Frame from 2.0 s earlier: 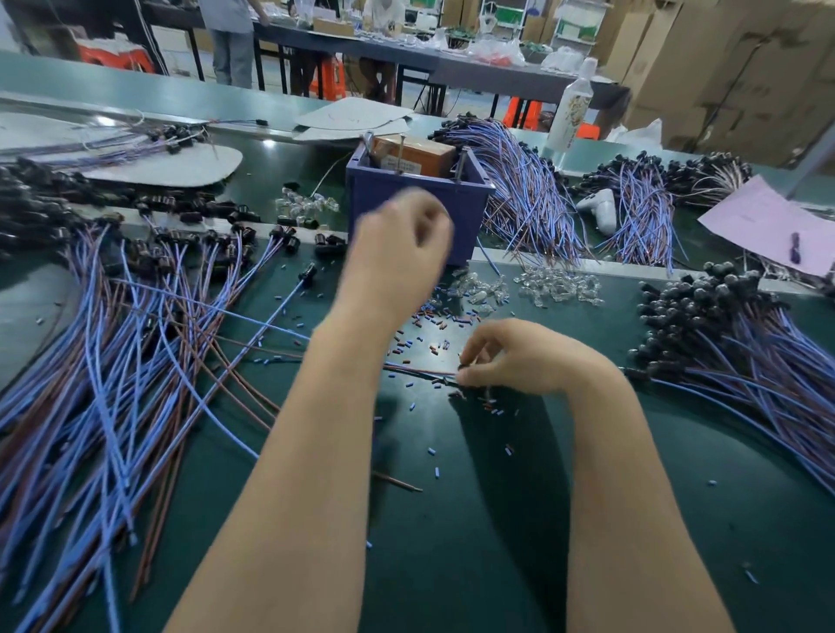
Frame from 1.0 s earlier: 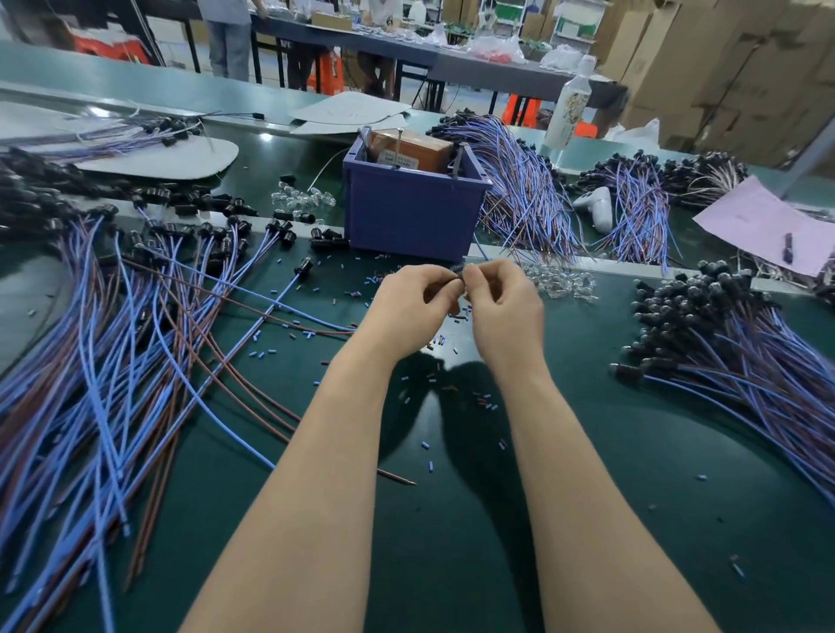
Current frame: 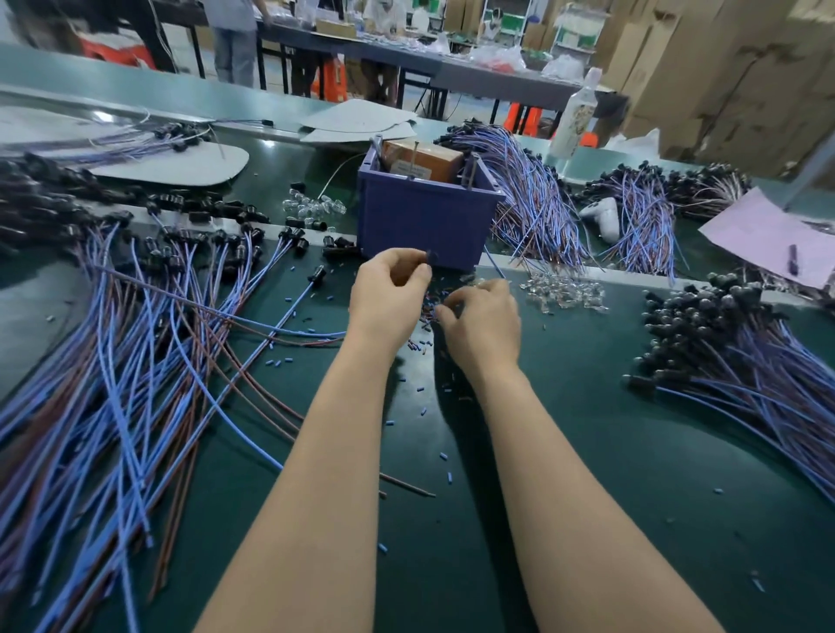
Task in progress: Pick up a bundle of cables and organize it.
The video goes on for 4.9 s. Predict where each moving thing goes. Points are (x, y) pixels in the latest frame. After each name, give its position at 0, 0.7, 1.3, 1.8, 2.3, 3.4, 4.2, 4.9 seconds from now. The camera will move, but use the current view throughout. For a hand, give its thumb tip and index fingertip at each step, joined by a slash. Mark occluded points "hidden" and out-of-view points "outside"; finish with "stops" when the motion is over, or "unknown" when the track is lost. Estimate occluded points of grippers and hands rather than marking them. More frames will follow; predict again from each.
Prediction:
blue and brown cable with black socket: (324, 338) (339, 295) (336, 311) (345, 332) (383, 308) (455, 307) (454, 321) (453, 320)
left hand: (424, 265)/(430, 257) (440, 294)/(455, 278) (456, 295)/(467, 283) (456, 301)/(464, 298) (512, 283)/(494, 314) (446, 279)/(458, 291) (435, 278)/(446, 281) (432, 277)/(439, 273)
right hand: (441, 297)/(449, 297) (477, 279)/(469, 265) (474, 286)/(466, 277) (470, 295)/(470, 294) (533, 279)/(533, 279) (476, 293)/(464, 301) (486, 302)/(482, 289) (471, 294)/(470, 265)

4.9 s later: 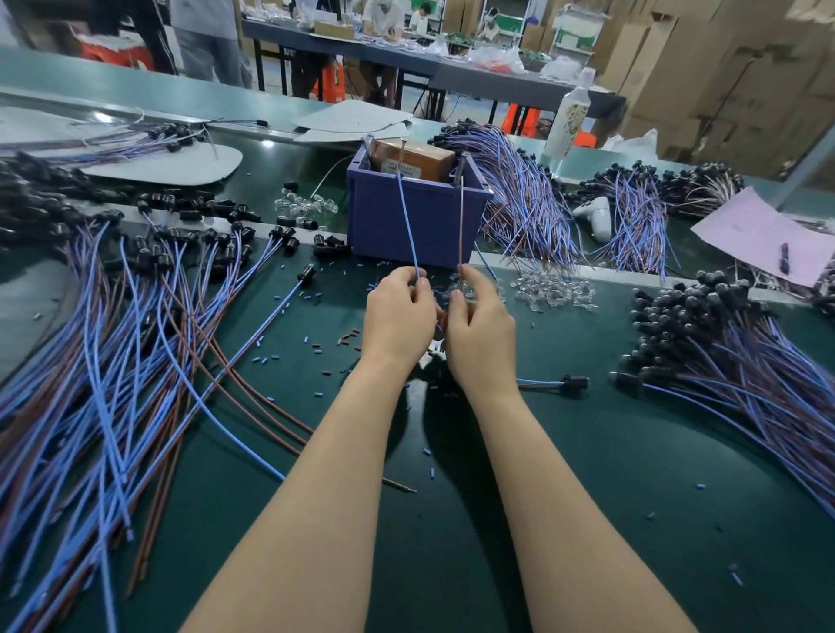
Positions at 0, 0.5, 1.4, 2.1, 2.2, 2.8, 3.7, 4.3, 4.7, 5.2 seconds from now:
right hand: (457, 291)/(457, 263) (450, 300)/(442, 270) (449, 298)/(439, 267) (474, 291)/(474, 267) (470, 291)/(469, 268) (465, 297)/(466, 278) (478, 298)/(479, 281) (465, 301)/(460, 280) stops

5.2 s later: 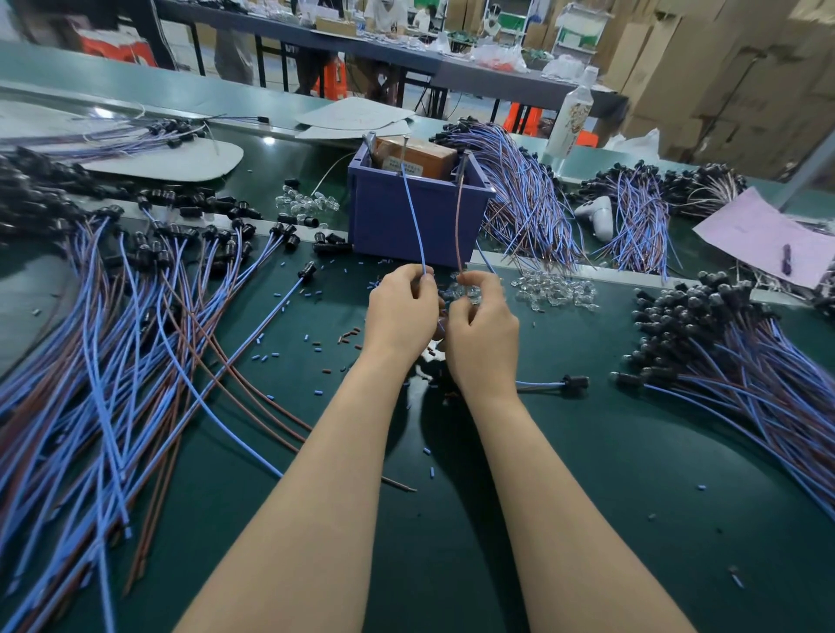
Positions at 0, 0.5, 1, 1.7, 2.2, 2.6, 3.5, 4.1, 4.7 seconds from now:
blue and brown cable with black socket: (442, 317) (321, 264) (344, 297) (339, 332) (326, 331) (326, 334) (323, 303) (328, 311) (330, 318)
left hand: (427, 267)/(440, 273) (259, 222)/(279, 223) (468, 289)/(475, 284) (456, 300)/(459, 304) (464, 306)/(465, 317) (439, 284)/(441, 276) (442, 283)/(453, 272) (448, 288)/(459, 277) (453, 290)/(461, 289)
right hand: (464, 299)/(456, 277) (426, 339)/(430, 326) (452, 305)/(440, 300) (468, 281)/(466, 301) (501, 280)/(491, 302) (508, 282)/(498, 262) (515, 286)/(510, 279) (473, 282)/(470, 273) (472, 289)/(467, 283)

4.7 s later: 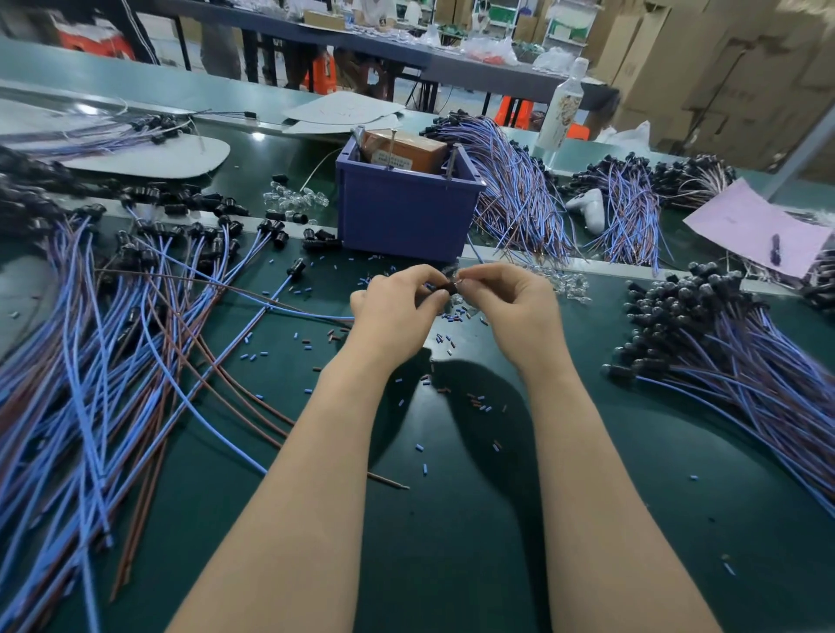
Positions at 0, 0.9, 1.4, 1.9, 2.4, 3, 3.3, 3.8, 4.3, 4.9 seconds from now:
blue and brown cable with black socket: (320, 316) (323, 309) (375, 257) (431, 276) (454, 293) (450, 295) (463, 292) (451, 328) (460, 331) (463, 334)
left hand: (444, 285)/(452, 284) (452, 269)/(441, 244) (366, 239)/(381, 247) (433, 274)/(445, 288) (425, 265)/(440, 280) (434, 273)/(439, 256) (444, 278)/(452, 272) (422, 277)/(431, 282) (437, 281)/(447, 288) (444, 284)/(449, 286)
right hand: (463, 284)/(458, 277) (463, 273)/(464, 272) (532, 285)/(522, 298) (445, 280)/(428, 277) (492, 279)/(476, 280) (458, 294)/(459, 263) (455, 297)/(458, 279) (482, 301)/(495, 266) (497, 297)/(508, 265) (495, 299)/(505, 271)

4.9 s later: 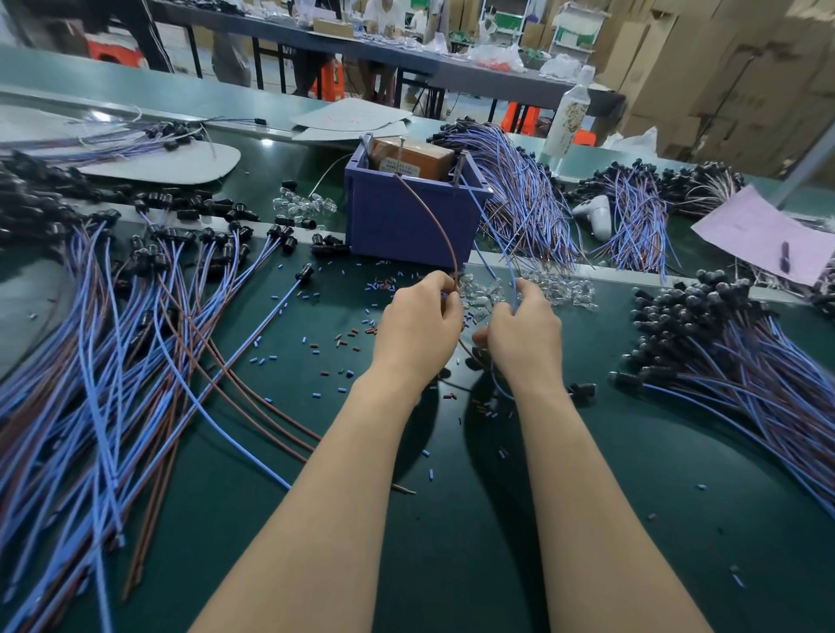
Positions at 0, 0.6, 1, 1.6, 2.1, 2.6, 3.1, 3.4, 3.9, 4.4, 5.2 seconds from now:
blue and brown cable with black socket: (470, 339) (469, 337) (455, 334) (449, 340) (444, 335) stops
left hand: (451, 289)/(456, 291) (458, 287)/(456, 303) (403, 253)/(413, 256) (416, 261)/(424, 265) (417, 262)/(427, 268) (415, 262)/(424, 267) (419, 264)/(426, 270) (414, 264)/(421, 270) (414, 264)/(423, 269) (416, 264)/(426, 263) (418, 265)/(428, 264)
right hand: (501, 305)/(511, 277) (501, 304)/(505, 280) (515, 282)/(508, 263) (493, 272)/(493, 250) (474, 276)/(472, 250) (470, 275)/(467, 249) (468, 277)/(463, 251) stops

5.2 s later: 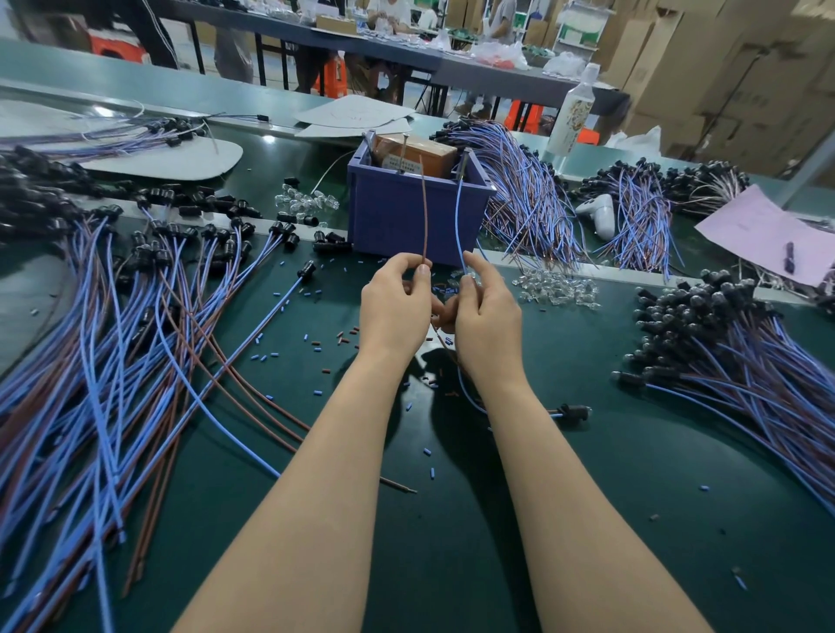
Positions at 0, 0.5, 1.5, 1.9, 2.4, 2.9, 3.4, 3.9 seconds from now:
blue and brown cable with black socket: (444, 337) (423, 299) (288, 291) (315, 340) (322, 341) (322, 341) (313, 332) (311, 337)
left hand: (421, 263)/(431, 262) (397, 226)/(419, 240) (379, 280)/(367, 266) (408, 306)/(401, 305) (464, 299)/(460, 303) (458, 300)/(461, 313) (454, 250)/(456, 266) (447, 271)/(451, 277)
right hand: (468, 274)/(462, 251) (428, 272)/(417, 274) (453, 310)/(447, 310) (458, 310)/(450, 306) (481, 290)/(483, 299) (466, 286)/(466, 302) (500, 289)/(497, 282) (525, 280)/(528, 271)

